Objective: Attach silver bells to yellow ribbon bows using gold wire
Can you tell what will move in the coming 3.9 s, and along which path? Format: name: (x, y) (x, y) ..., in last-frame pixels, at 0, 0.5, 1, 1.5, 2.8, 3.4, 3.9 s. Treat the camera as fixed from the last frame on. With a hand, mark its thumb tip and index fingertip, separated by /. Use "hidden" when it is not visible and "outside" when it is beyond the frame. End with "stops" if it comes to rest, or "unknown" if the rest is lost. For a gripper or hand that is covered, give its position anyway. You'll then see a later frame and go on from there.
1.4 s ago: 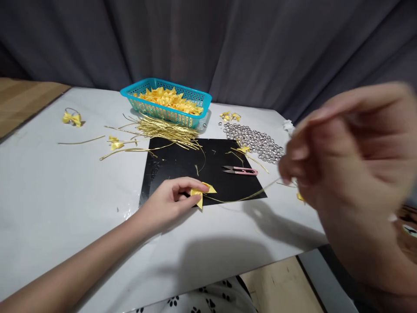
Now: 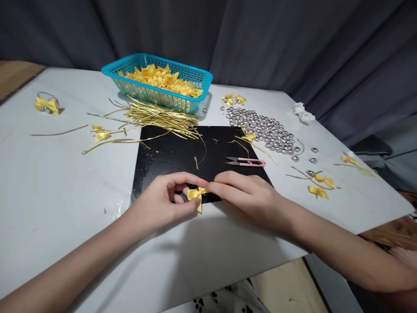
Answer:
right hand: (221, 191)/(208, 192) (218, 192)/(207, 193) (220, 190)/(207, 193) (218, 193)/(208, 195) (216, 197)/(207, 199) (215, 194)/(210, 196) (211, 206)/(218, 212)

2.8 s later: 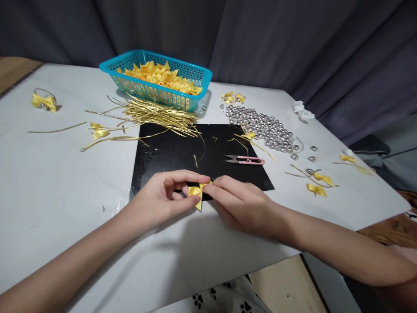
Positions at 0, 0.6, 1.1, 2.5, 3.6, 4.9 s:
yellow ribbon bow with silver bell: (199, 192) (198, 192) (202, 191) (204, 178) (208, 189) (203, 186)
left hand: (205, 199)/(208, 185) (204, 198)/(207, 184) (206, 197)/(210, 185) (205, 182)/(201, 182) (196, 198)/(212, 206) (207, 193)/(204, 204)
right hand: (215, 195)/(206, 196) (214, 191)/(209, 193) (210, 204)/(217, 209) (202, 191)/(204, 205) (208, 199)/(214, 212) (209, 188)/(208, 189)

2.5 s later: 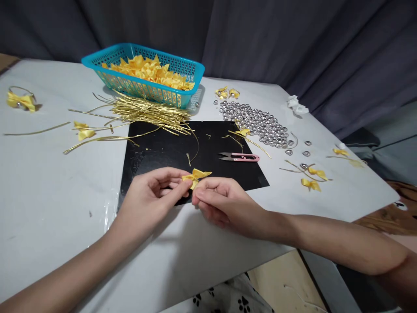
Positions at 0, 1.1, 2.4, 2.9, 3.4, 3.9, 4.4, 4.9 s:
yellow ribbon bow with silver bell: (195, 178) (199, 190) (194, 186) (198, 192) (198, 193) (197, 193) (196, 192) (195, 190)
gold wire strand: hidden hidden hidden (219, 190) (210, 193) (212, 192) (211, 190) (209, 188)
left hand: (197, 182)/(193, 182) (186, 200)/(202, 207) (198, 194)/(195, 205) (199, 192)/(194, 209) (201, 197)/(193, 214) (201, 196)/(195, 212) (200, 194)/(197, 208) (204, 197)/(201, 183)
right hand: (193, 191)/(197, 206) (200, 200)/(206, 212) (200, 188)/(200, 190) (215, 193)/(216, 199) (211, 194)/(209, 200) (210, 196)/(206, 201) (209, 196)/(201, 204) (211, 195)/(203, 200)

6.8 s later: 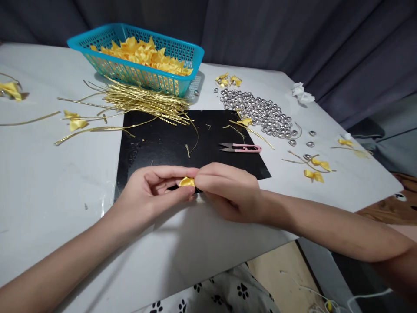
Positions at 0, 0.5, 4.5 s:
yellow ribbon bow with silver bell: (188, 183) (186, 182) (202, 192)
left hand: (198, 190)/(202, 172) (198, 188)/(201, 173) (180, 225)/(210, 219)
right hand: (207, 187)/(193, 197) (197, 193)/(190, 197) (210, 195)/(200, 196)

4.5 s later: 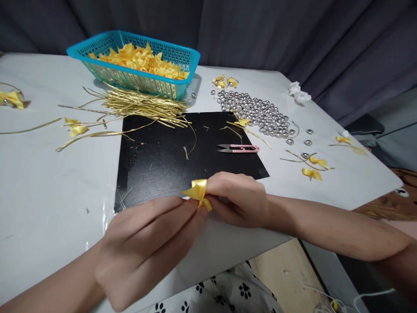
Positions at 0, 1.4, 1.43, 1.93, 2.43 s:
yellow ribbon bow with silver bell: (199, 194) (199, 193) (201, 192) (204, 193) (194, 184)
left hand: (178, 226)/(208, 221) (176, 211)/(201, 208) (178, 211)/(202, 207) (184, 209)/(198, 200) (163, 201)/(193, 189)
right hand: (207, 197)/(198, 198) (209, 196)/(205, 200) (209, 196)/(206, 199) (207, 206)/(207, 204) (210, 195)/(209, 186)

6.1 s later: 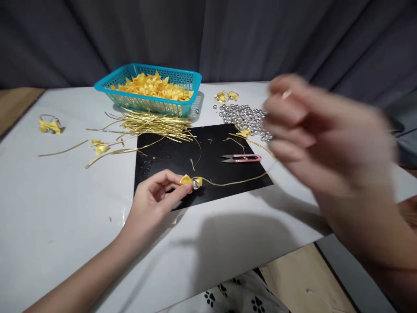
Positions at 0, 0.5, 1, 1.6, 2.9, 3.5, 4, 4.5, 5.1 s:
yellow ribbon bow with silver bell: (192, 183) (191, 180) (188, 184) (189, 186) (191, 182) (190, 181) (191, 189) (187, 186) (191, 194)
gold wire strand: (240, 182) (209, 184) (199, 180) (197, 178) hidden hidden hidden hidden (236, 164)
left hand: (192, 185)/(185, 190) (189, 179)/(187, 183) (187, 175)/(185, 181) (188, 177)/(187, 182) (192, 181)/(191, 186) (187, 178)/(191, 179) (188, 179)/(191, 184) (197, 187)/(190, 178) (195, 200)/(196, 186)
right hand: (261, 106)/(265, 126) (192, 189)/(200, 180) (197, 197)/(190, 191) (187, 189)/(190, 193) (192, 182)/(196, 183) (192, 185)/(192, 182) (199, 187)/(192, 182) (196, 184)/(192, 183) unknown

